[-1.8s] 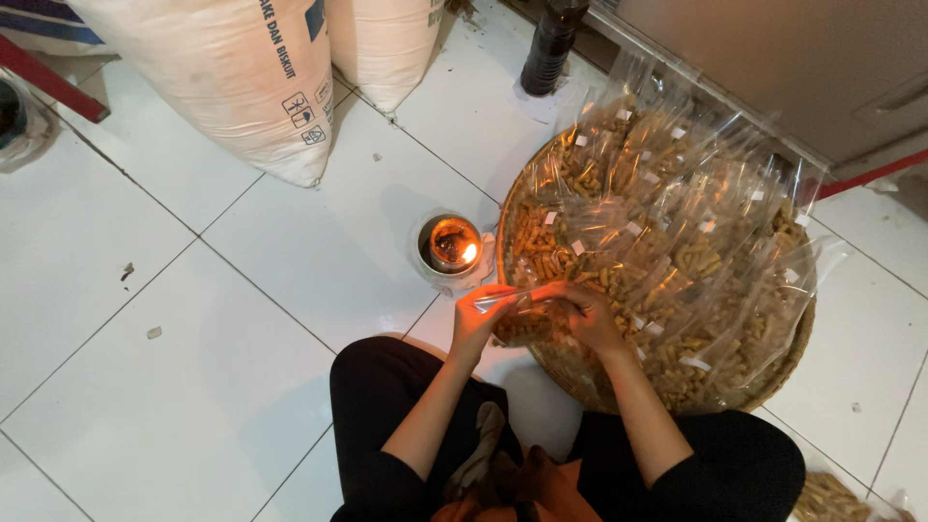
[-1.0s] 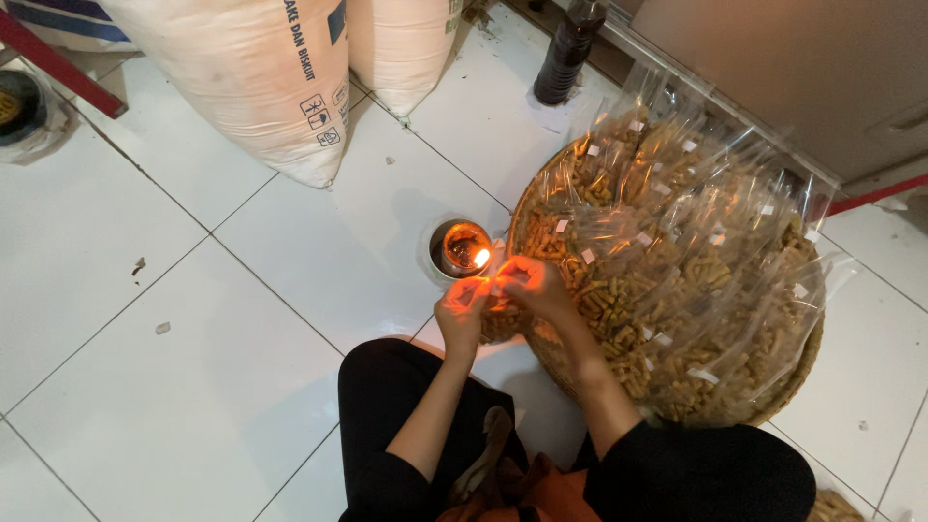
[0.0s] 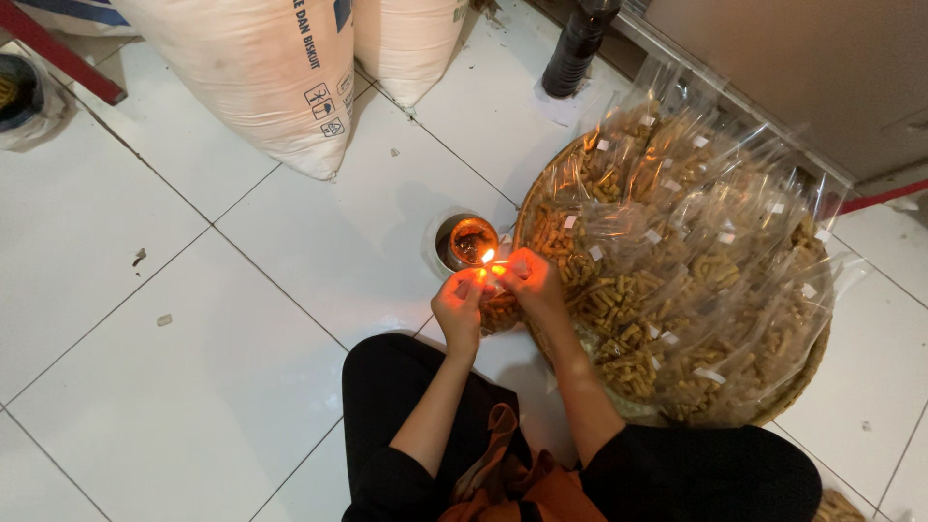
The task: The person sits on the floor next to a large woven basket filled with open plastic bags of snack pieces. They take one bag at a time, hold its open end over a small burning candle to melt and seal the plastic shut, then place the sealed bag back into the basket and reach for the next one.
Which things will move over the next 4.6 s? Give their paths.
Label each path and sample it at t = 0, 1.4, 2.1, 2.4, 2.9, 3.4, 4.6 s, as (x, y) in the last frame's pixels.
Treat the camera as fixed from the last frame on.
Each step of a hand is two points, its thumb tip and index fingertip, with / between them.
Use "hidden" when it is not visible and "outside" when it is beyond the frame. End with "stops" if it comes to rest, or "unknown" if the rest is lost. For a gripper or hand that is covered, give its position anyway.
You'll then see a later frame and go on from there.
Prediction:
clear plastic snack bag: (499, 309) (504, 312) (507, 316) (507, 318) (504, 294) (505, 294) (514, 296)
left hand: (479, 277)/(481, 273) (484, 296)/(482, 292) (491, 302)/(491, 299) (492, 307)/(490, 301) (482, 277)/(481, 277) (482, 274)/(481, 274) (485, 275)/(488, 274)
right hand: (500, 270)/(510, 276) (497, 267)/(490, 269) (501, 267)/(493, 278) (499, 268)/(494, 285) (530, 261)/(520, 260) (533, 262)/(517, 272) (549, 271)/(533, 274)

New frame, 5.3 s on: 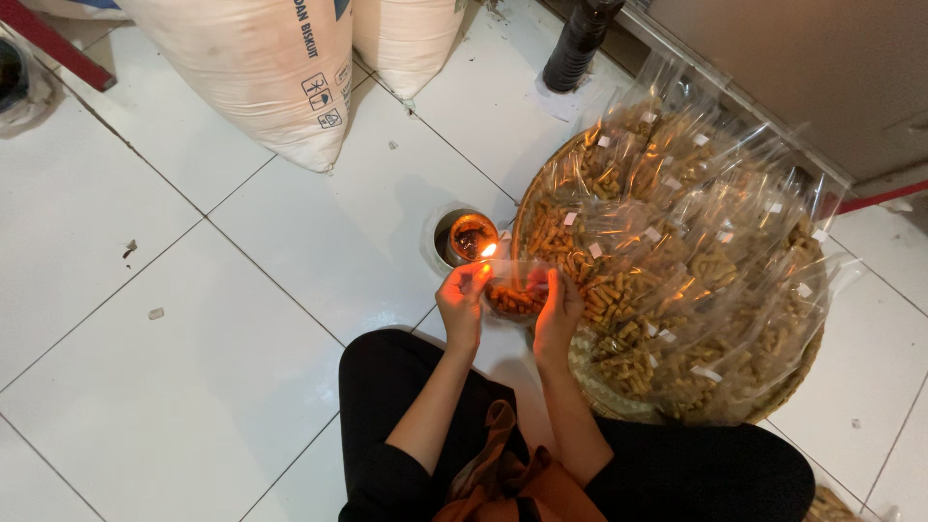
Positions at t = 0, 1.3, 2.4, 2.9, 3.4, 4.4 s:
clear plastic snack bag: (515, 293) (519, 299) (581, 327) hidden hidden hidden
clear plastic snack bag: (544, 239) (544, 239) (544, 239) (544, 239) (571, 256) (527, 320)
left hand: (483, 271)/(486, 270) (482, 272)/(487, 268) (533, 306)/(529, 292) (596, 275)/(596, 222) (582, 256)/(591, 233) (536, 342)/(534, 309)
right hand: (556, 274)/(538, 275) (562, 298)/(542, 294) (639, 321)/(638, 314) unknown

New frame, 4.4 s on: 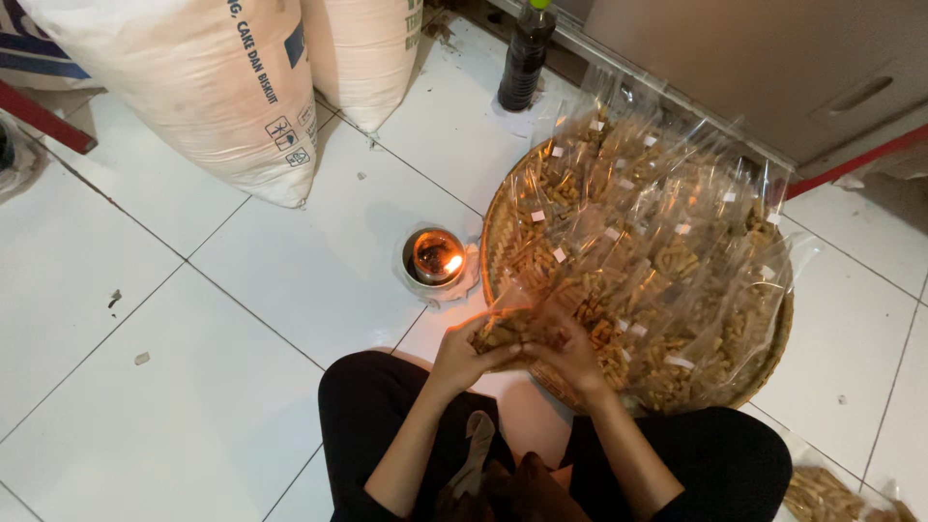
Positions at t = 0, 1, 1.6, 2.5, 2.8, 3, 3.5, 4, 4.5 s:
clear plastic snack bag: (505, 331) (504, 340) (496, 357) (511, 337) (502, 330) (499, 330) (489, 328) (480, 324) (478, 322)
left hand: (512, 350)/(508, 319) (501, 342)/(500, 303) (491, 330)/(494, 324) (472, 313)/(488, 310) (474, 309)/(458, 297) (478, 305)/(475, 295) (470, 298)/(471, 295) (462, 294)/(463, 293) (458, 288)/(460, 286)
right hand: (529, 347)/(531, 317) (517, 323)/(515, 313) (517, 319)/(511, 324) (548, 301)/(534, 304) (529, 302)/(509, 298) (522, 301)/(503, 299) (510, 290)/(494, 292) (477, 293)/(474, 289) (472, 283)/(474, 279)

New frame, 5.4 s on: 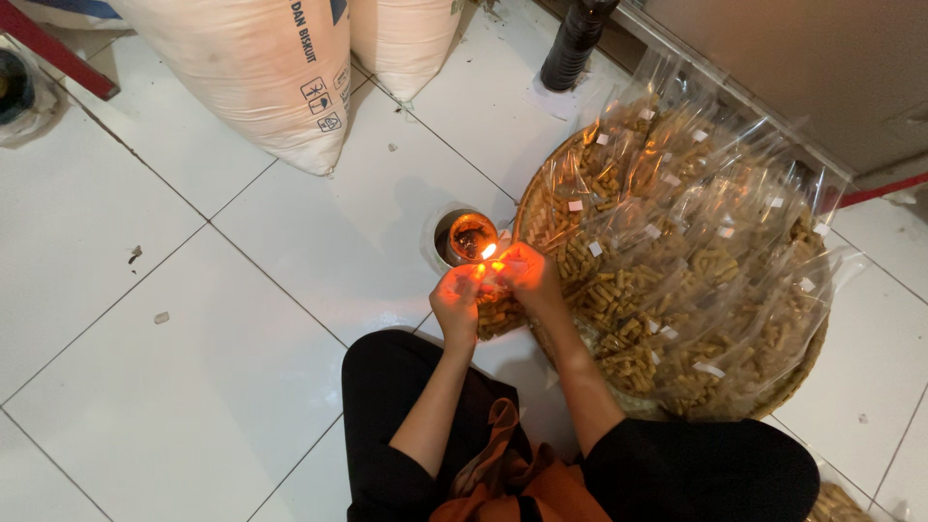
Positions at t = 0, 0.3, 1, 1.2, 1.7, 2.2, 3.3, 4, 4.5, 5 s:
left hand: (479, 271)/(481, 271) (478, 274)/(480, 274) (475, 281)/(475, 279) (476, 285)/(476, 283) (475, 291)/(475, 287) (473, 294)/(473, 294) (496, 295)/(496, 292) (488, 275)/(486, 274) (481, 271)/(481, 271) (482, 269)/(482, 271)
right hand: (500, 267)/(502, 267) (503, 267)/(507, 264) (498, 266)/(495, 268) (496, 265)/(491, 268) (498, 263)/(491, 270) (501, 262)/(489, 269) (537, 281)/(538, 273) (527, 268)/(522, 274) stops

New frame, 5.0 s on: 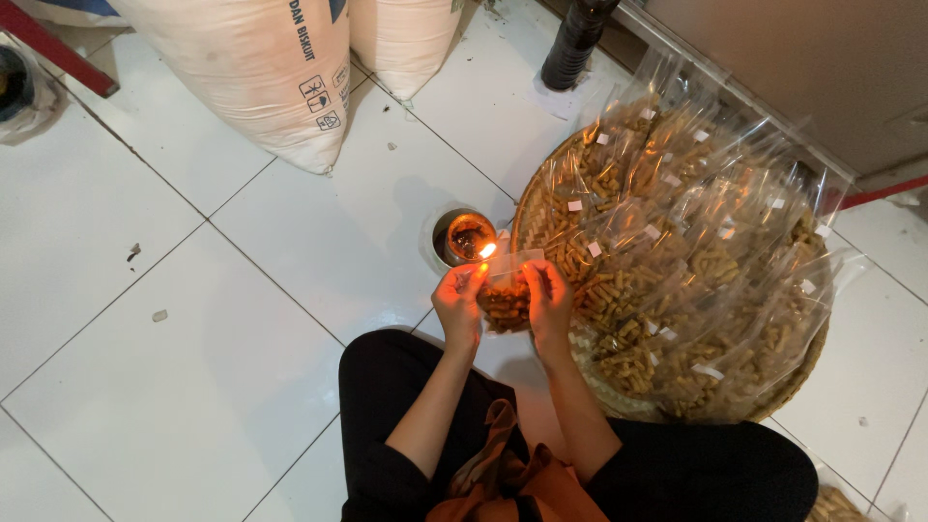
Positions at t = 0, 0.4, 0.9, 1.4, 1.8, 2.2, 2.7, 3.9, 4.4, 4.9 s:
clear plastic snack bag: (505, 296) (507, 297) (508, 298) (511, 301) (514, 302) (515, 304) (516, 305) (538, 302) (675, 371) hidden
left hand: (480, 269)/(481, 271) (482, 269)/(483, 272) (480, 272)/(481, 270) (481, 270)/(481, 269) (482, 270)/(484, 268) (484, 270)/(485, 269) (482, 270)/(485, 269) (500, 290)/(498, 285) (590, 316)/(588, 283) (661, 369)/(666, 334)
right hand: (529, 268)/(523, 270) (533, 271)/(526, 271) (537, 273)/(530, 272) (542, 274)/(534, 279) (548, 280)/(540, 281) (552, 283)/(542, 286) (554, 286)/(546, 287) (598, 304)/(600, 293) (733, 356)/(731, 353) (926, 487)/outside

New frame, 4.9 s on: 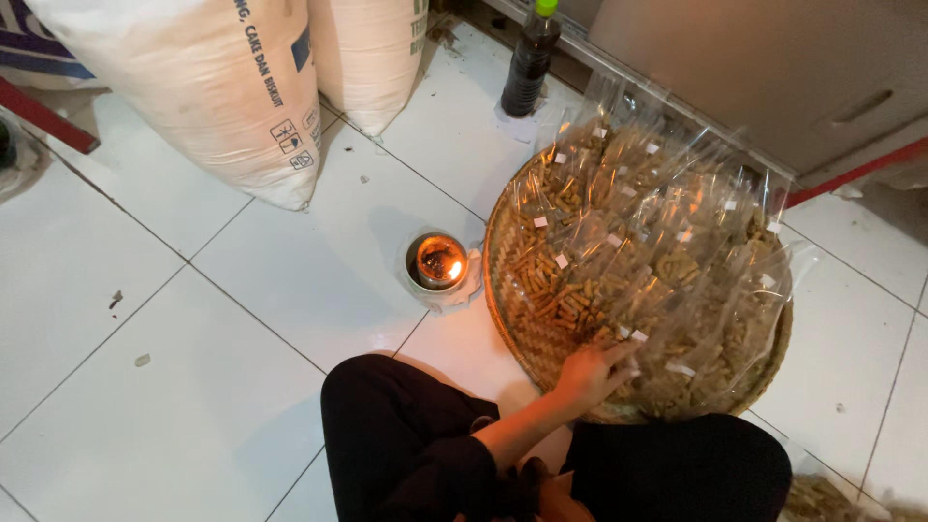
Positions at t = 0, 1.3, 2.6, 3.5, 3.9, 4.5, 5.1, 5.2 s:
clear plastic snack bag: (609, 377) (536, 329) (513, 339) (515, 341) stops
left hand: (639, 374)/(641, 339) (528, 365)/(524, 323) (520, 344)/(511, 310) (499, 321)/(508, 325) (493, 322)/(510, 314) (488, 316)/(481, 305) (498, 309)/(500, 304) (496, 308)/(497, 305)
right hand: (904, 469)/(910, 469) (548, 356)/(566, 304) (528, 324)/(526, 307) (540, 312)/(524, 323) (550, 309)/(535, 306) (545, 304)/(538, 313) (546, 307)/(538, 314) (549, 306)/(536, 307)

